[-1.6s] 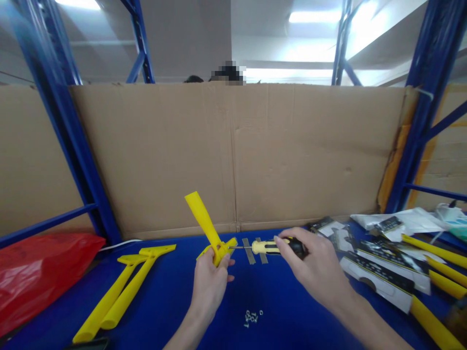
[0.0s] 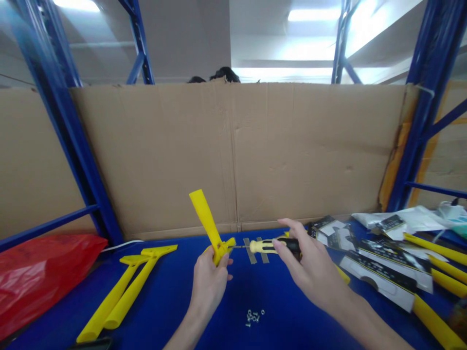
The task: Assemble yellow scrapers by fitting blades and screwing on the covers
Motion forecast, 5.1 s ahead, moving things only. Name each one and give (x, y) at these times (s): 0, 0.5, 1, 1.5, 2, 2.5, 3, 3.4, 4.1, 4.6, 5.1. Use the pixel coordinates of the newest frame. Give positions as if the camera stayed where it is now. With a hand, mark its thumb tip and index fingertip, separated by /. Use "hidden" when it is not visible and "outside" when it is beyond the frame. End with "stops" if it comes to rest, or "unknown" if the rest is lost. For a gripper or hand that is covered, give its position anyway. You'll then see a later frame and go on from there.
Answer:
yellow scraper: (210, 226) (205, 226) (213, 225) (206, 223) (212, 225) (210, 225) (212, 226) (213, 222) (214, 219) (260, 253) (311, 242)
yellow and black screwdriver: (266, 247) (262, 248) (268, 249) (263, 249) (268, 246) (266, 249) (264, 257) (266, 253) (268, 264) (263, 309) (263, 309)
left hand: (226, 253)/(227, 248) (224, 252)/(225, 247) (226, 255)/(226, 248) (221, 252)/(222, 245) (225, 254)/(226, 247) (223, 254)/(224, 244) (225, 256)/(226, 246) (226, 251)/(226, 244) (213, 247)/(216, 239) (221, 253)/(235, 246) (165, 254)/(163, 255)
right hand: (279, 240)/(276, 224) (277, 244)/(275, 221) (277, 239)/(271, 242) (274, 247)/(271, 229) (277, 246)/(272, 231) (275, 248)/(268, 248) (269, 254)/(264, 256) (267, 253)/(264, 250) (270, 263)/(272, 268) (281, 241)/(268, 236) (312, 239)/(307, 237)

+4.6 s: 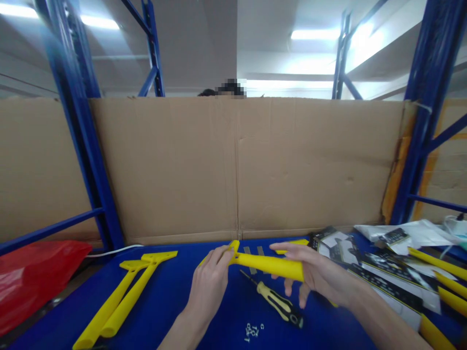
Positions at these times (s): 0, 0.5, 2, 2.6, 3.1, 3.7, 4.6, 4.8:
yellow scraper: (261, 263) (312, 254) (324, 268) stops
yellow scraper handle: (134, 292) (131, 294) (238, 305) (242, 304) (245, 305) (256, 302) (262, 299) (271, 294)
metal scraper blade: (261, 251) (261, 251) (262, 247) (257, 254) (250, 251) (256, 252) (240, 246) (248, 239)
left hand: (222, 262)/(236, 255) (165, 261)/(163, 262) (250, 276)/(245, 264) (257, 282)/(251, 268) (260, 281)/(253, 266) (261, 271)/(257, 265) (236, 247)/(238, 259) (220, 247)/(221, 249)
right hand: (282, 251)/(269, 246) (314, 250)/(308, 248) (268, 249)/(262, 252) (263, 254)/(258, 256) (259, 256)/(252, 254) (258, 256)/(257, 257) (247, 265)/(252, 276) (256, 258)/(259, 269)

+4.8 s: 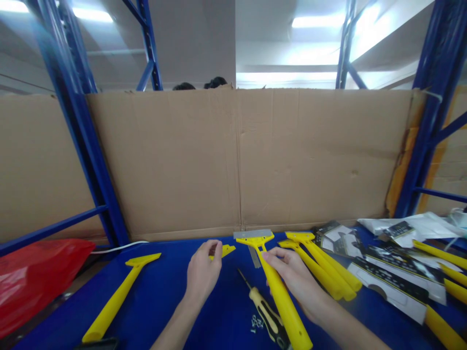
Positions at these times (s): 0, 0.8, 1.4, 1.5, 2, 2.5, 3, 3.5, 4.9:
yellow scraper handle: (277, 287) (281, 286) (276, 290) (276, 290) (276, 291) (274, 293) (274, 298) (280, 297) hidden
metal scraper blade: (252, 233) (254, 234) (248, 242) (247, 242) (248, 241) (247, 243) (254, 252) (253, 252) hidden
yellow plastic blade cover: (222, 249) (222, 251) (210, 240) (207, 242) (226, 247) (230, 254) (235, 258) (239, 259) (220, 237)
left hand: (223, 242)/(225, 244) (222, 258)/(219, 251) (213, 242)/(206, 235) (212, 242)/(204, 227) (235, 242)/(236, 248) (237, 247)/(237, 252) (243, 255)/(242, 258) (247, 256)/(246, 258) (226, 240)/(205, 220)
right hand: (260, 252)/(263, 263) (264, 253)/(266, 264) (259, 258)/(264, 270) (259, 259)/(264, 270) (256, 261)/(262, 271) (252, 266)/(262, 276) (260, 245)/(262, 266) (258, 246)/(263, 266) unknown

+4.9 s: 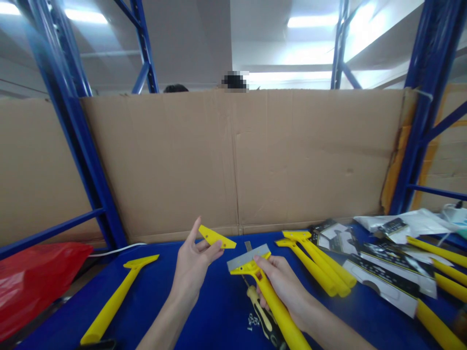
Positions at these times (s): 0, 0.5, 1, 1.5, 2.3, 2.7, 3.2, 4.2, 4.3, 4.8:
yellow scraper handle: hidden (272, 299) (271, 298) (271, 296) (279, 293) (280, 294) (279, 296) (275, 298) (276, 297) (291, 291)
metal scraper blade: hidden (247, 257) (252, 260) (234, 259) (260, 244) (257, 246) (256, 248) (255, 250) (256, 249) (245, 246)
yellow plastic blade cover: (217, 237) (235, 242) (249, 252) (252, 255) (260, 252) (258, 253) (257, 256) (255, 258) (257, 256) (259, 253)
left hand: (222, 240)/(202, 220) (229, 237)/(226, 236) (242, 246)/(238, 252) (243, 255)/(237, 255) (239, 268)/(237, 276) (250, 313)/(257, 319) (247, 322)/(254, 323) (243, 261)/(245, 267) (242, 261)/(248, 264) (241, 266)/(249, 257)

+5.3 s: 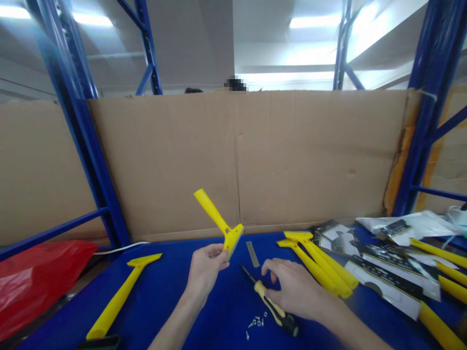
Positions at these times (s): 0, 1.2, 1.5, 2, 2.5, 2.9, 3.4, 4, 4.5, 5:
yellow and black screwdriver: (270, 300) (302, 272) (302, 272) (302, 272) (302, 272) (283, 266) (280, 243) (268, 257) stops
yellow scraper handle: (220, 221) (246, 229) (247, 227) (240, 236) (239, 232) (233, 233) (218, 230) (223, 227) (224, 227) (219, 225)
metal scraper blade: (236, 243) hidden hidden (257, 276) (254, 266) (252, 259) (235, 252) (240, 251) (241, 251) hidden
left hand: (230, 249)/(229, 248) (261, 272)/(254, 267) (257, 274)/(257, 269) (263, 270)/(254, 270) (263, 270)/(257, 268) (245, 265)/(245, 262) (230, 257)/(229, 253) (234, 258)/(233, 253) (236, 258)/(233, 254) unknown
right hand: (268, 292)/(263, 284) (254, 267)/(254, 279) (254, 265)/(258, 272) (254, 266)/(264, 274) (253, 264)/(262, 271) (281, 264)/(279, 256) (284, 240)/(282, 241) (274, 256)/(270, 260) (275, 259)/(270, 260) (276, 250)/(272, 237)

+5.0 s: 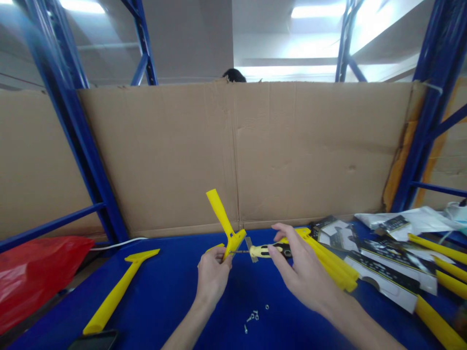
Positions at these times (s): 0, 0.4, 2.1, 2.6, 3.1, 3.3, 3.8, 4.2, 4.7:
right hand: (274, 245)/(270, 233) (271, 256)/(263, 236) (273, 249)/(266, 231) (271, 250)/(264, 233) (269, 250)/(265, 230) (275, 243)/(268, 230) (272, 250)/(269, 223) (272, 248)/(265, 235) (273, 250)/(269, 254)

